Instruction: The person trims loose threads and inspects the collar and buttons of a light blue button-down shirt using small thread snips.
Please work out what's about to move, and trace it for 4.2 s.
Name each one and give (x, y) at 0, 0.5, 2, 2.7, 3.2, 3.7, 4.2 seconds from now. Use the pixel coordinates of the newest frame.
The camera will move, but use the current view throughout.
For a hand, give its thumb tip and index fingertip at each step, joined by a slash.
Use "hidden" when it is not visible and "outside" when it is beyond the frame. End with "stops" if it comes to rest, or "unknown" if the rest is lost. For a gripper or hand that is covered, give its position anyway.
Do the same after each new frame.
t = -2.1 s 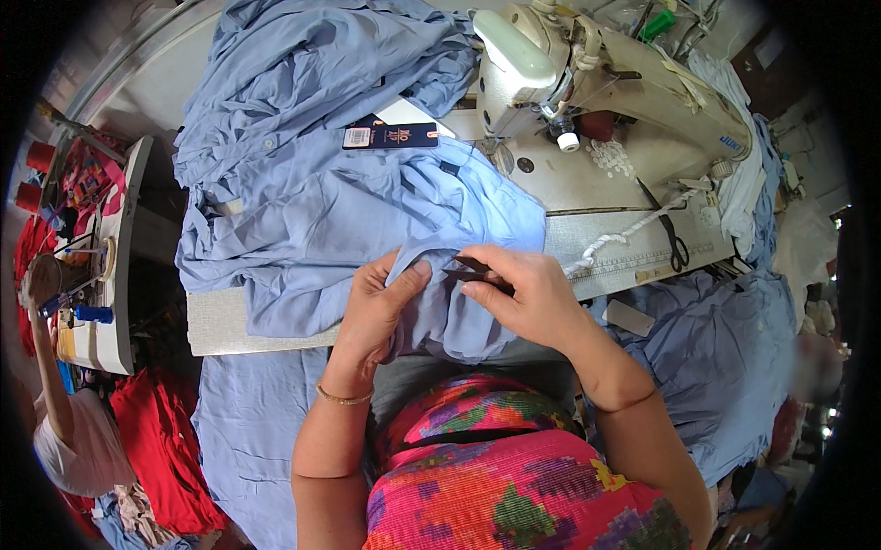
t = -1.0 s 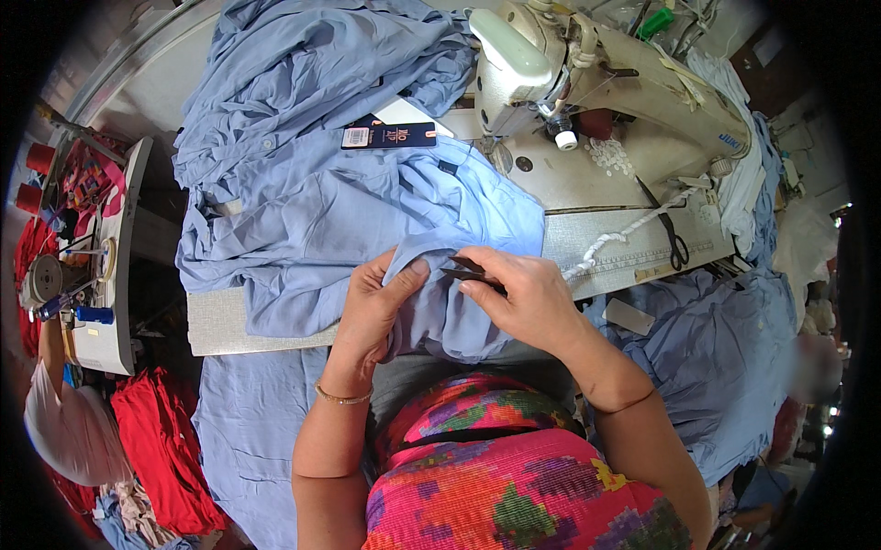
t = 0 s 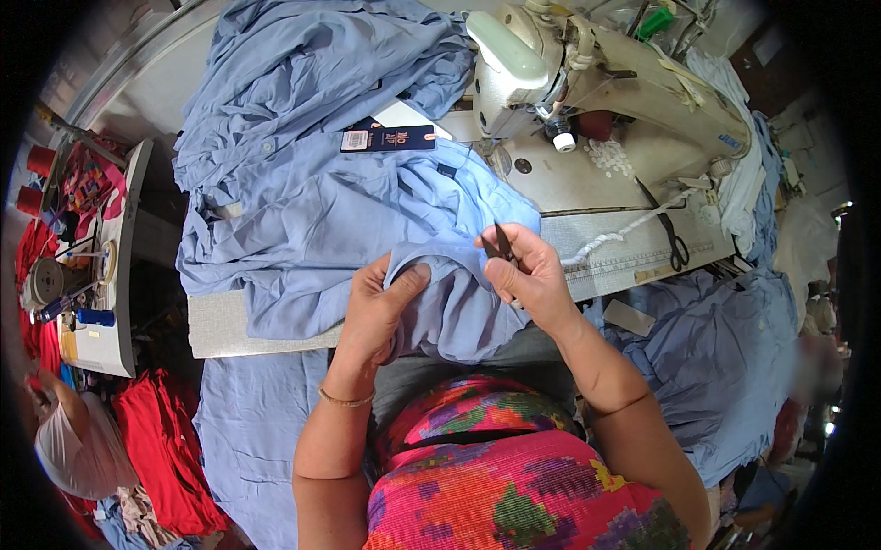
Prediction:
small thread snips: (508, 252) (586, 201) stops
left hand: (425, 271)/(436, 263) (418, 254)/(435, 272) (421, 259)/(437, 263) (410, 254)/(429, 280) (431, 273)/(439, 274) (432, 279)/(439, 280) (430, 280)/(436, 274)
right hand: (487, 263)/(477, 241) (533, 229)/(521, 208) (480, 247)/(480, 244) (452, 283)/(438, 265) (451, 284)/(453, 274) (461, 298)/(461, 294) (475, 249)/(464, 223)

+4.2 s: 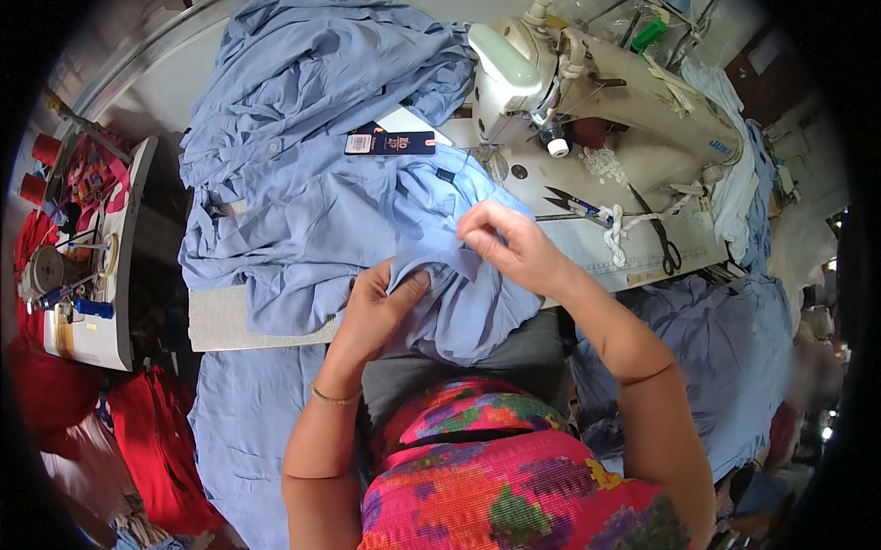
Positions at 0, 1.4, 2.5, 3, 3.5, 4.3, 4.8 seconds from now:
small thread snips: (578, 205) (578, 205) (578, 205) (578, 205) (578, 205) (574, 205) (545, 221)
left hand: (427, 279)/(433, 274) (425, 270)/(430, 270) (433, 273)/(434, 268) (444, 290)/(438, 278) (436, 282)/(430, 276) (436, 294)/(433, 287) (442, 300)/(442, 292)
right hand: (471, 251)/(461, 225) (454, 277)/(452, 270) (448, 268)/(449, 265) (439, 271)/(434, 274) (439, 263)/(438, 270) (581, 205)/(568, 178) (538, 232)/(531, 216)

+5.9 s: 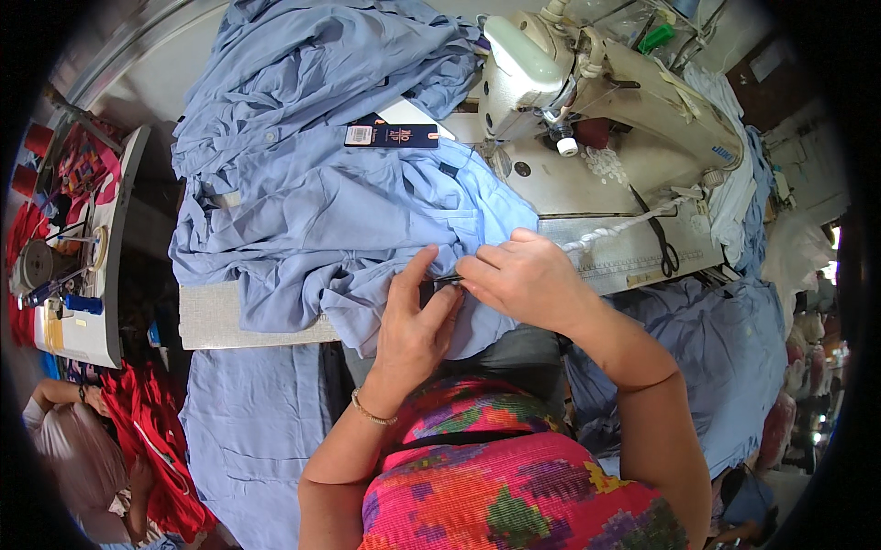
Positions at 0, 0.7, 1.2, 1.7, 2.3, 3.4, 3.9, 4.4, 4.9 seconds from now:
small thread snips: (465, 276) (459, 276) (562, 211) (572, 211) stops
left hand: (452, 303)/(452, 286) (454, 300)/(453, 291) (449, 296)/(443, 293) (449, 296)/(445, 289) (426, 270)/(428, 262) (420, 273)/(408, 251) (393, 242)/(394, 248) (424, 269)/(413, 259) (419, 262)/(422, 259)
right hand: (475, 283)/(480, 273) (463, 280)/(469, 270) (534, 224)/(536, 207) (459, 286)/(451, 274) (455, 285)/(452, 274) (445, 253)/(444, 244) (441, 254)/(430, 226) (442, 241)/(418, 216) (431, 260)/(413, 220)

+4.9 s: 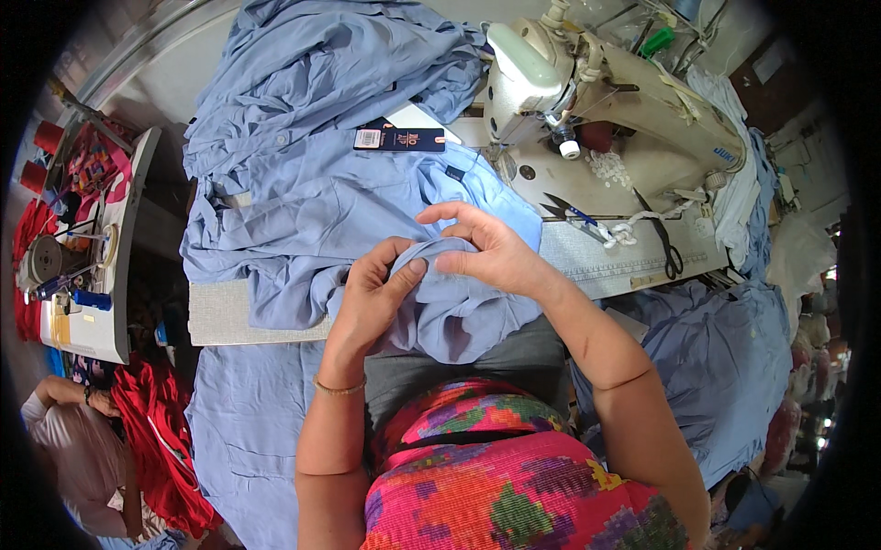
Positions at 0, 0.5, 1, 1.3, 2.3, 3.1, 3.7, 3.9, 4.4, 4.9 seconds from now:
left hand: (425, 262)/(428, 259) (431, 284)/(424, 248) (445, 292)/(439, 270) (446, 283)/(448, 271) (437, 305)/(439, 298) (441, 276)/(431, 257) (427, 311)/(437, 293) (436, 316)/(439, 301) (454, 300)/(447, 278) (453, 294)/(442, 288)
right hand: (437, 260)/(420, 221) (439, 255)/(425, 224) (440, 254)/(429, 227) (444, 252)/(434, 231) (447, 257)/(435, 236) (453, 266)/(441, 232) (469, 278)/(461, 269) (470, 288)/(464, 283) stops

